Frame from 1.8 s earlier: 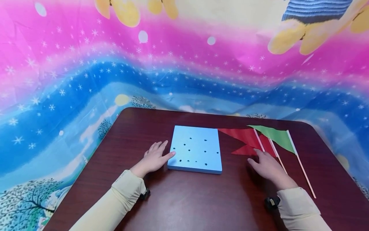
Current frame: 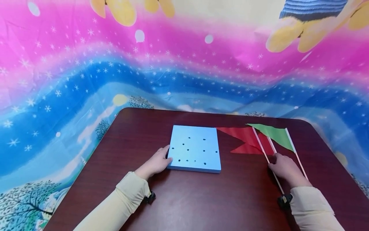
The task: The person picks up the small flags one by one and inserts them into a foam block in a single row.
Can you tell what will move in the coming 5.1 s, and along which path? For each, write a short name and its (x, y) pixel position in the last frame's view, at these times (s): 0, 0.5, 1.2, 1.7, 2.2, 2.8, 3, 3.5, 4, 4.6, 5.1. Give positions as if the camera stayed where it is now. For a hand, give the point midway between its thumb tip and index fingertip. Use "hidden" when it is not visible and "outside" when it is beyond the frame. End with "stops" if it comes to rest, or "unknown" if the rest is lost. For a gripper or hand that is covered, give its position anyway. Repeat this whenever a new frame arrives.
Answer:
red pennant flag on a stick: (245, 135) (245, 136) (244, 136) (246, 134) (246, 130) (248, 120) (243, 116) (238, 111) (230, 102) (222, 100) (215, 98)
right hand: (275, 162) (275, 166) (278, 166) (279, 165) (274, 160) (266, 154) (260, 151) (248, 146) (236, 140) (224, 136) (213, 133)

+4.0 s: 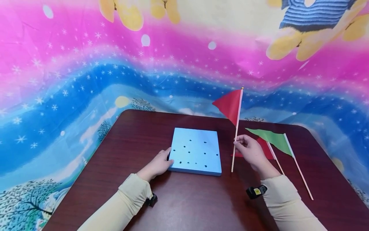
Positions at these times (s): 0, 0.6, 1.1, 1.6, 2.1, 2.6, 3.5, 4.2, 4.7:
red pennant flag on a stick: (231, 106) (224, 103) (217, 102) (208, 99) (197, 97) (195, 99) (176, 107) (175, 107) (188, 106)
right hand: (236, 142) (225, 139) (214, 136) (205, 132) (195, 131) (188, 129) (178, 133) (177, 135) (181, 136)

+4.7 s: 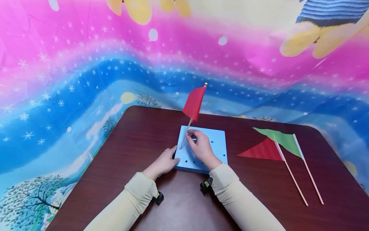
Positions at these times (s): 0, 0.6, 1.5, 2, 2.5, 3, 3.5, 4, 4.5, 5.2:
red pennant flag on a stick: (195, 104) (202, 107) stops
right hand: (188, 135) (193, 136) (212, 139) (224, 142) (235, 143) (251, 145) (267, 150) (284, 159) (295, 175) (299, 175)

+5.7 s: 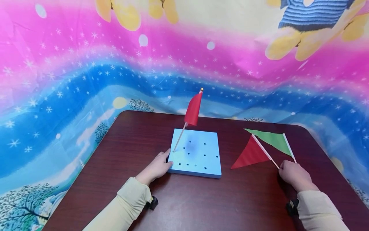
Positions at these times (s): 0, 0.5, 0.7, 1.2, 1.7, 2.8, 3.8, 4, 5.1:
red pennant flag on a stick: (253, 153) (250, 157) (250, 159) (251, 153) (251, 138) (245, 119) (231, 109) (228, 109) (213, 106)
right hand: (287, 172) (287, 171) (287, 171) (282, 167) (271, 159) (248, 146) (230, 139) (227, 139) (207, 135)

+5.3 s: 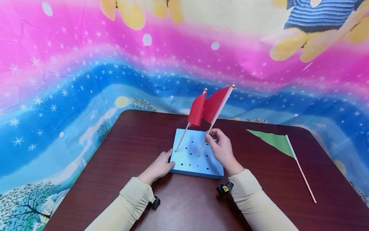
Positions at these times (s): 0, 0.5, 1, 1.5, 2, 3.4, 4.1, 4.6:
red pennant flag on a stick: (214, 106) (212, 105) (210, 107) (206, 108) (204, 110) (210, 111) stops
right hand: (208, 135) (203, 134) (201, 135) (199, 137) (198, 138) (208, 144) (217, 145) (225, 145)

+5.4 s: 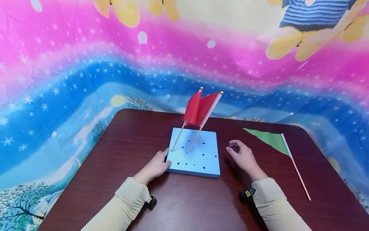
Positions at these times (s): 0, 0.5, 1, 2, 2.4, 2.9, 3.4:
right hand: (231, 146) (236, 147) (244, 149) (263, 153) (274, 155) (283, 157) (296, 161)

